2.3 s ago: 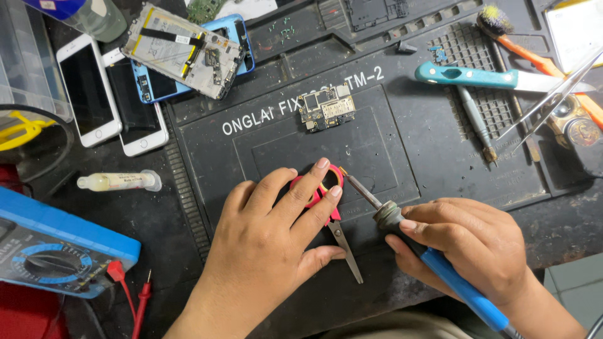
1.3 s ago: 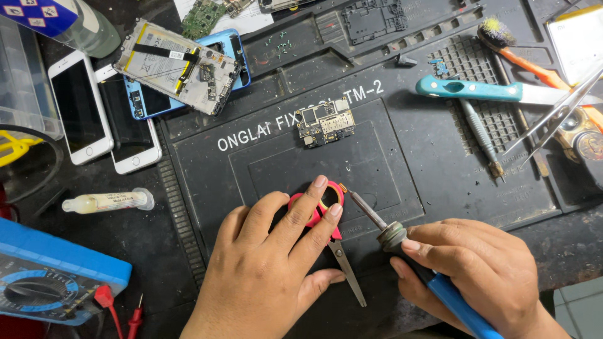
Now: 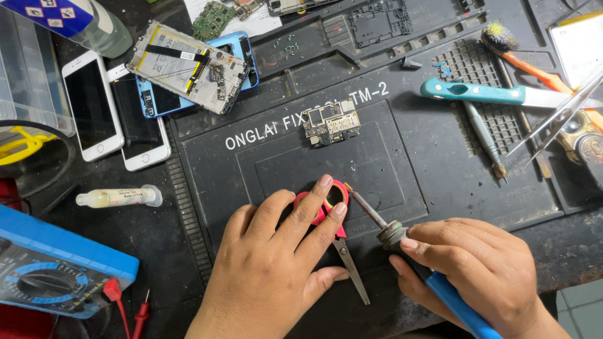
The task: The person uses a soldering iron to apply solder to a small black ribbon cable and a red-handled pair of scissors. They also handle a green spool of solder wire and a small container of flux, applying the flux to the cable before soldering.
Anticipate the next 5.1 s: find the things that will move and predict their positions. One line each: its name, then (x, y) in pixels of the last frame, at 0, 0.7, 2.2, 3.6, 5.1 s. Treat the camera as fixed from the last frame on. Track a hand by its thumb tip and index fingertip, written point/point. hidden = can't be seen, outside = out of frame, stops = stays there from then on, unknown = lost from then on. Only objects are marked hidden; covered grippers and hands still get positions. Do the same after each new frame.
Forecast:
blue-handled soldering iron: (431, 275) (430, 276) (431, 276) (432, 277) (462, 262)
left hand: (344, 271)/(338, 211) (345, 271)/(339, 211) (343, 273)/(339, 210) (341, 273)/(339, 210) (338, 247)/(330, 212)
right hand: (396, 259)/(409, 251) (395, 260)/(410, 250) (395, 260)/(411, 251) (396, 261)/(411, 251) (411, 250)/(436, 225)

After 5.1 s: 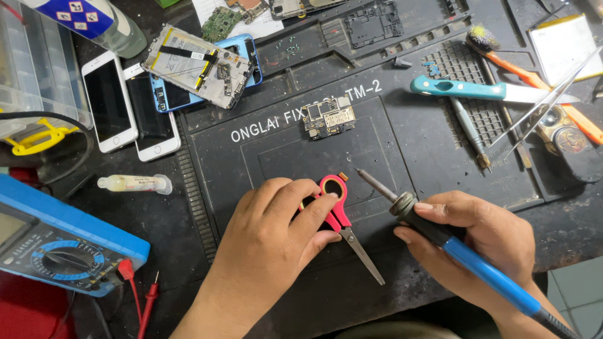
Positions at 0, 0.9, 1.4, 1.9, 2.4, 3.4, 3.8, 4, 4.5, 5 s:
blue-handled soldering iron: (449, 243) (437, 247) (436, 246) (538, 296) outside outside outside outside outside outside
red-handled scissors: (342, 226) (342, 227) (343, 226) (326, 214) (369, 230) stops
left hand: (335, 231)/(328, 197) (332, 234)/(328, 201) (331, 234)/(329, 201) (299, 210)/(314, 192) (508, 315)/(521, 299) outside outside outside outside outside
right hand: (403, 233)/(425, 210) (392, 232)/(415, 215) (391, 233)/(412, 219) (483, 268)/(524, 257) outside outside outside outside outside outside

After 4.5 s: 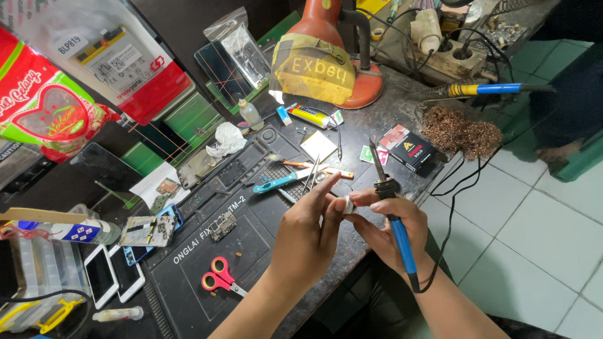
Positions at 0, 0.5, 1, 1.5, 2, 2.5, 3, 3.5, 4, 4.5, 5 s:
blue-handled soldering iron: (394, 218) (400, 216) (415, 206) (418, 210) (423, 220) (396, 234) (374, 247) (371, 246) (370, 248) (390, 243) (390, 234)
small round flux container: (349, 204) (354, 199) (372, 206) (382, 213) (383, 227) (357, 226) (344, 233) (344, 231) (345, 230) (355, 228) (347, 220)
small round flux container lid: (345, 203) (350, 198) (330, 207) (321, 234) (324, 247) (301, 231) (294, 230) (293, 231) (293, 233) (297, 229) (341, 222)
left hand: (341, 203)/(342, 174) (350, 202)/(350, 196) (319, 207)/(334, 193) (308, 243)/(317, 227) (318, 258)/(323, 235) (303, 240)/(296, 231) (298, 240)/(294, 229) (295, 239)/(293, 227) (301, 239)/(294, 228) (303, 235)/(300, 219) (339, 236)/(320, 203)
right hand: (351, 222)/(376, 209) (356, 219)/(382, 206) (371, 217)/(408, 197) (378, 223)/(413, 199) (376, 235)/(420, 212) (354, 240)/(386, 227) (347, 240)/(359, 238) (348, 240)/(360, 234) (349, 239)/(355, 234) (355, 236)/(373, 231) (349, 236)/(374, 224)

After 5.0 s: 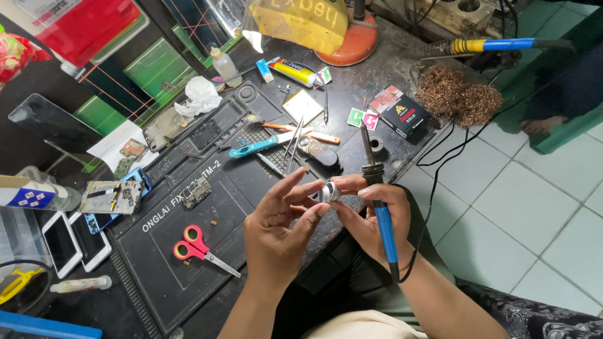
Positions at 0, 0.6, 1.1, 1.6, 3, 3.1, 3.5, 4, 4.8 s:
blue-handled soldering iron: (381, 207) (377, 228) (423, 220) (477, 219) (513, 215) (502, 228) (428, 291) (308, 237) (230, 209)
small round flux container: (333, 191) (333, 194) (331, 165) (346, 98) hidden hidden (326, 115) stops
small round flux container lid: (326, 193) (329, 194) (326, 164) hidden hidden hidden (326, 113) stops
green spool of solder wire: hidden hidden hidden outside outside outside (115, 39) (81, 250) (187, 210)
left hand: (324, 209)/(304, 171) (330, 203)/(326, 195) (335, 173)/(329, 162) (356, 99)/(347, 101) outside outside (175, 92)/(27, 35) (99, 287)/(58, 313) (166, 243)/(175, 224)
right hand: (335, 208)/(363, 196) (335, 213)/(360, 217) (363, 214)/(409, 208) (427, 206)/(465, 203) (504, 212)/(496, 197) (494, 224)/(483, 209) (408, 287)/(417, 275) (261, 252)/(296, 221) (194, 244)/(207, 203)

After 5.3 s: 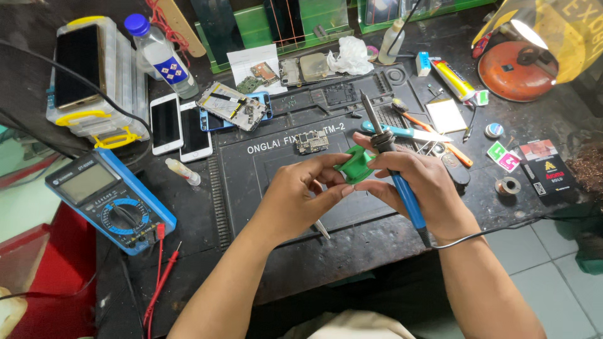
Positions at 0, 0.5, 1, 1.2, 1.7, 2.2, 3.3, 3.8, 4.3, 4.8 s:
blue-handled soldering iron: (395, 173) (401, 165) (399, 179) (407, 165) (401, 178) (409, 167) (448, 163) (426, 165) (417, 183) (415, 179)
green spool of solder wire: (356, 165) (361, 161) (361, 168) (365, 166) (362, 167) (364, 160) (403, 151) (382, 167) (375, 168) (373, 173)
left hand: (347, 192)/(348, 160) (347, 180)/(354, 147) (358, 186)/(356, 154) (357, 188)/(359, 152) (359, 189)/(354, 157) (369, 199)/(346, 157) (363, 190)/(379, 201) (370, 194)/(362, 158) (363, 186)/(360, 160) (366, 187)/(360, 162)
right hand: (365, 181)/(372, 165) (372, 165)/(380, 155) (367, 169)/(376, 168) (362, 158)/(384, 152) (364, 165)/(378, 166) (358, 155)/(387, 154) (404, 147)/(431, 146) (379, 164)/(410, 143) (382, 170)/(394, 170) (377, 174)/(397, 167)

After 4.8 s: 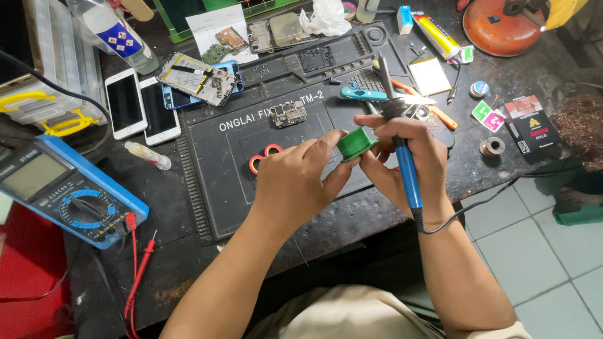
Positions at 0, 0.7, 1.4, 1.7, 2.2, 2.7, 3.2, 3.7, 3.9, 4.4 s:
blue-handled soldering iron: (401, 147) (405, 131) (392, 137) (390, 125) (389, 125) (388, 130) (399, 140) (403, 141) (395, 162) (379, 163)
green spool of solder wire: (356, 143) (358, 139) (343, 136) (339, 129) (341, 133) (339, 140) (344, 143) (342, 142) (344, 151) (338, 146)
left hand: (349, 159)/(341, 133) (349, 160)/(337, 130) (338, 152)/(324, 129) (337, 148)/(323, 120) (341, 150)/(327, 122) (341, 154)/(332, 126) (345, 159)/(336, 135) (343, 158)/(334, 132) (339, 165)/(336, 137) (343, 158)/(334, 140)
right hand: (360, 145)/(381, 135) (365, 145)/(386, 119) (350, 142)/(373, 122) (355, 142)/(373, 115) (357, 145)/(375, 116) (343, 146)/(370, 121) (347, 150)/(382, 128) (355, 155)/(387, 130) (347, 164)/(374, 158) (343, 156)/(361, 155)

